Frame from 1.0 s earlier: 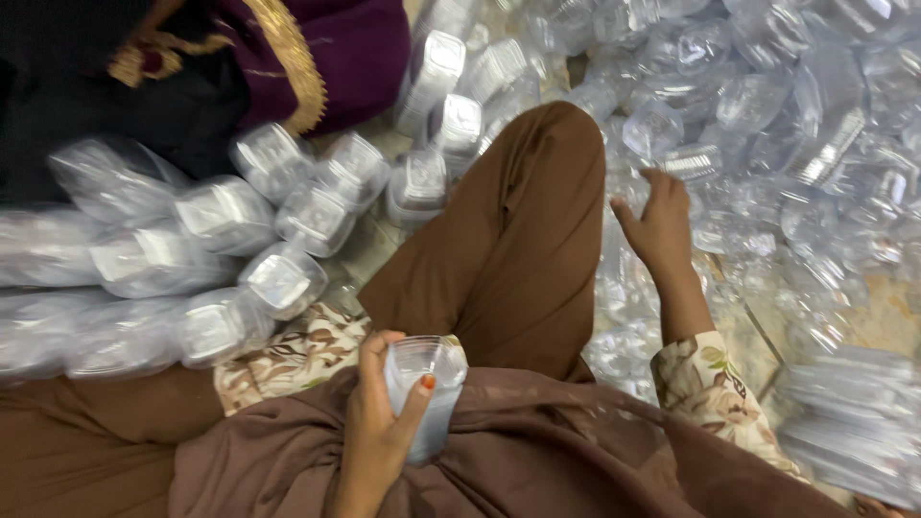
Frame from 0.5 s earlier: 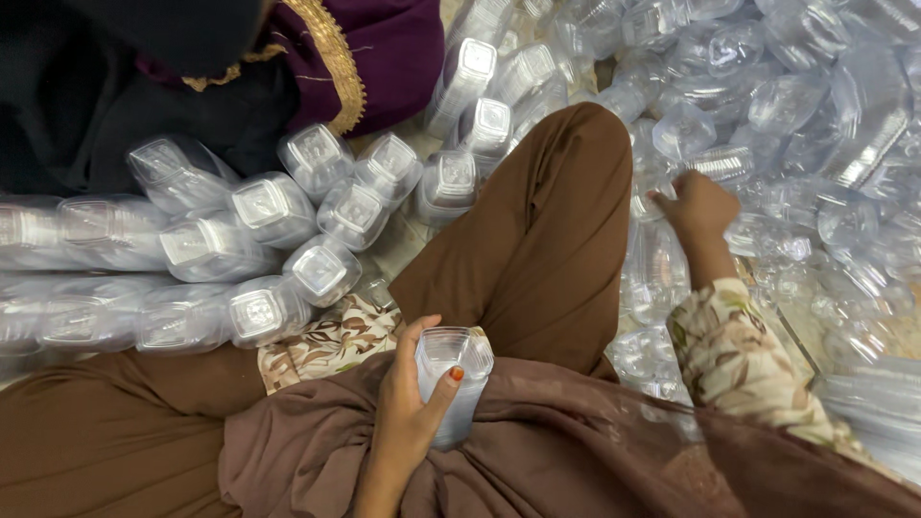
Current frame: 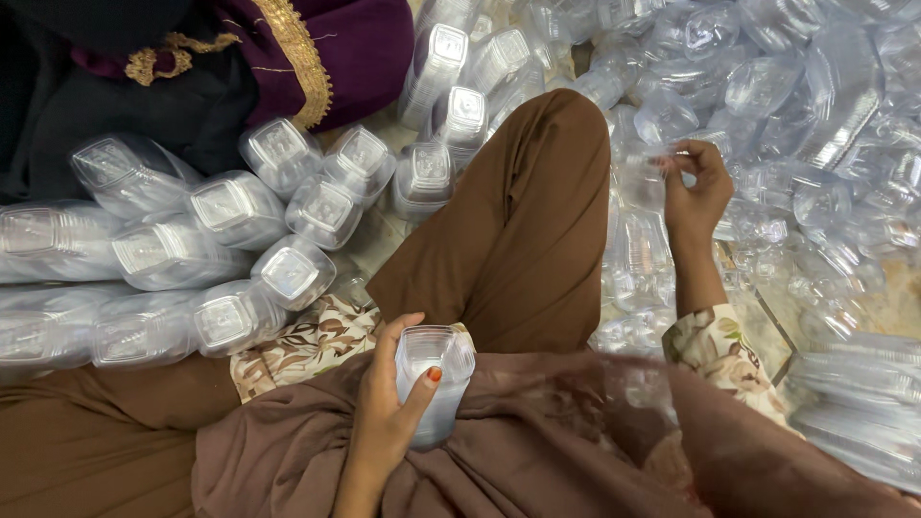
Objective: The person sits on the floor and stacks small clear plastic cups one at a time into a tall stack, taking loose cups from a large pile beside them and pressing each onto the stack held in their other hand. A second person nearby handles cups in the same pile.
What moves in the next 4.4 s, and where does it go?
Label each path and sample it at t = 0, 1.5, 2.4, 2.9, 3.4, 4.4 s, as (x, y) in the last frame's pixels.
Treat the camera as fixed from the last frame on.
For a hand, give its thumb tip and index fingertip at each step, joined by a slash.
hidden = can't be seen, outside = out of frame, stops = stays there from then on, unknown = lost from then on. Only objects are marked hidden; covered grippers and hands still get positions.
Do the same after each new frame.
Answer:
small clear plastic cup: (643, 181) (457, 337) (458, 334) (452, 332) (448, 342) hidden
left hand: (436, 370)/(416, 317) (441, 350)/(442, 310) (439, 344)/(442, 315) (438, 341)/(441, 308) (439, 355)/(433, 308) (435, 355)/(435, 320)
right hand: (663, 160)/(671, 152) (437, 321)/(438, 319) (439, 317)/(436, 315) (441, 318)/(434, 301) (455, 351)/(456, 348) (465, 368)/(459, 342)

